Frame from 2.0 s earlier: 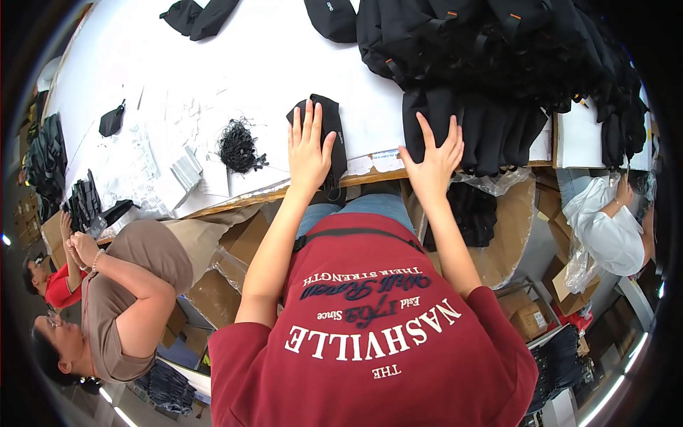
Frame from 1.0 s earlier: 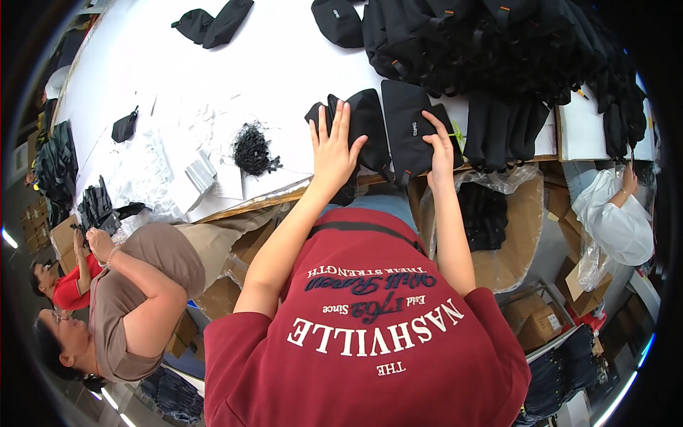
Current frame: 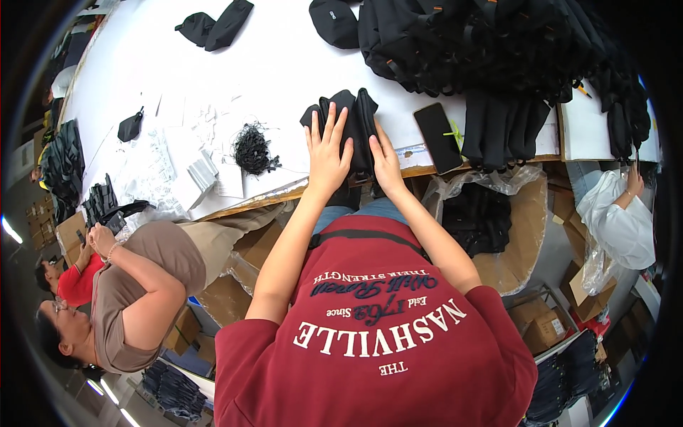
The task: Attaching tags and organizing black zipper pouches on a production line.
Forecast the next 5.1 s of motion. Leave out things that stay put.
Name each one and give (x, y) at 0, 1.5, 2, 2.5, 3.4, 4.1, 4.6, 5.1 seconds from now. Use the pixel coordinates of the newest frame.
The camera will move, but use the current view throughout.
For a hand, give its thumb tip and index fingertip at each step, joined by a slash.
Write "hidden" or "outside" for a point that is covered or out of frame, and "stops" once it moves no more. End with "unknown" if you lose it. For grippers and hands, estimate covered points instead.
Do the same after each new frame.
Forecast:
black zipper pouch: (475, 128) (406, 120) (383, 125) (382, 124) hidden hidden hidden hidden
black zipper pouch: (496, 131) (435, 122) (435, 131) (401, 125) (402, 128) hidden hidden hidden
black zipper pouch: (518, 129) (518, 129) (518, 129) (518, 129) (518, 129) (467, 133) (433, 123) (433, 123)
black zipper pouch: (535, 127) (535, 127) (535, 127) (535, 127) (535, 127) (535, 127) (527, 120) (495, 129)
left hand: (351, 140)/(348, 111) (369, 139)/(368, 111) (381, 144)/(382, 120) (397, 144)/(398, 114) (404, 149)/(407, 123) (417, 140)/(424, 112) (433, 152)/(444, 126) (437, 145)/(447, 119)
right hand: (371, 137)/(373, 118) (408, 150)/(425, 127) (441, 140)/(441, 121) (409, 137)/(407, 118) (506, 147)/(515, 134) (465, 147)/(466, 131) (485, 133)/(505, 119) (478, 152)/(493, 129)

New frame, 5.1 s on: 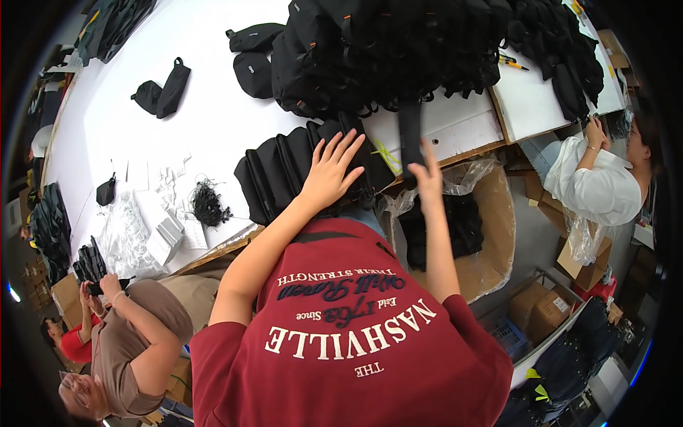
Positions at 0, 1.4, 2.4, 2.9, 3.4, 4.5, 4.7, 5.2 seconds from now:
bundle of black zipper pouches: (301, 170) (324, 166) (336, 166) (333, 170) (262, 226) (287, 312) (294, 310) (285, 306)
black zipper pouch: (411, 139) (385, 153) hidden hidden hidden hidden hidden hidden
left hand: (363, 170)/(367, 143) (342, 182)/(345, 153) (291, 192)/(276, 180) (288, 198)/(273, 185) (234, 310)/(220, 288) (285, 324)/(288, 324) (295, 320)/(296, 323) (294, 316)/(297, 325)
right hand: (409, 164)/(422, 137) (401, 157)/(397, 141) (359, 175)/(379, 154) (353, 189)/(364, 172) (307, 258)/(309, 217) (278, 311)/(276, 303) (288, 307)/(280, 298) (284, 302)/(270, 288)

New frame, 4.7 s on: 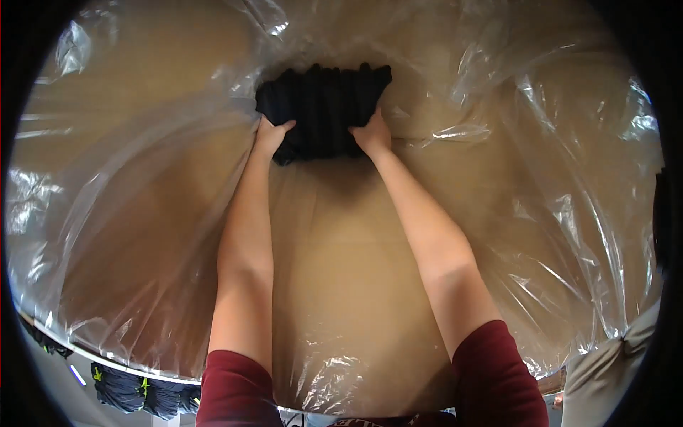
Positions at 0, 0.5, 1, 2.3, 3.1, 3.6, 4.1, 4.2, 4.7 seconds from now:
bundle of black zipper pouches: (322, 113) (351, 113) (367, 112) (361, 113) outside hidden hidden hidden hidden
left hand: (299, 120)/(280, 103) (318, 133)/(283, 122) (351, 144)/(349, 128) (404, 136)/(423, 110) outside outside/(490, 420) (487, 421)/(490, 410) (492, 417)/(492, 407) (487, 399)/(488, 392)
right hand: (351, 129)/(375, 106) (379, 143)/(422, 115) (407, 141)/(431, 119) (418, 146)/(432, 114) (460, 409)/(461, 404) (450, 392)/(453, 387) (465, 401)/(464, 398) (469, 398)/(466, 396) (476, 388)/(474, 389)

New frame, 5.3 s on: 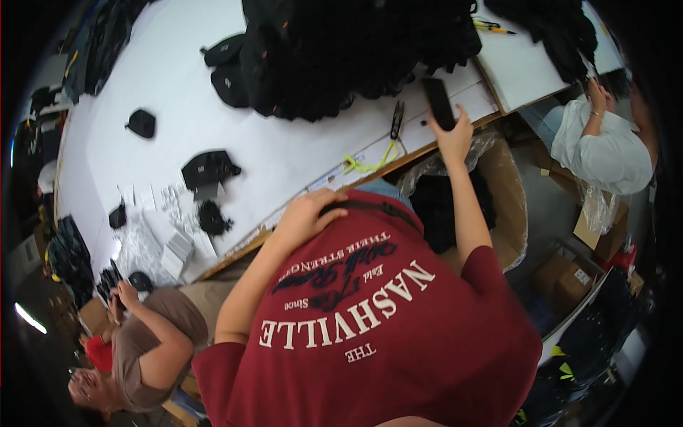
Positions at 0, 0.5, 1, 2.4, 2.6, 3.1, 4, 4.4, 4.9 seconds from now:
pair of black zipper pouches: hidden (294, 12) outside (279, 174) (283, 171) (283, 171) (283, 171) (283, 171) (275, 181)
black zipper pouch: hidden hidden hidden (299, 11) (299, 11) (298, 10) (313, 157) (323, 153) (296, 170)
black zipper pouch: hidden hidden hidden outside outside outside (331, 147) (369, 130) (319, 163)
left hand: (345, 215)/(343, 199) (304, 183)/(303, 173) (275, 6)/(249, 24) (309, 167)/(271, 154) (309, 166)/(272, 152) (309, 165)/(273, 151) (308, 173)/(282, 158) (321, 168)/(291, 153) (314, 174)/(269, 164)
right hand: (431, 121)/(459, 105) (443, 102)/(459, 86) outside (306, 132)/(309, 124) (315, 3)/outside (306, 19)/outside (332, 190)/(334, 161) (379, 138)/(371, 124) (326, 167)/(319, 150)

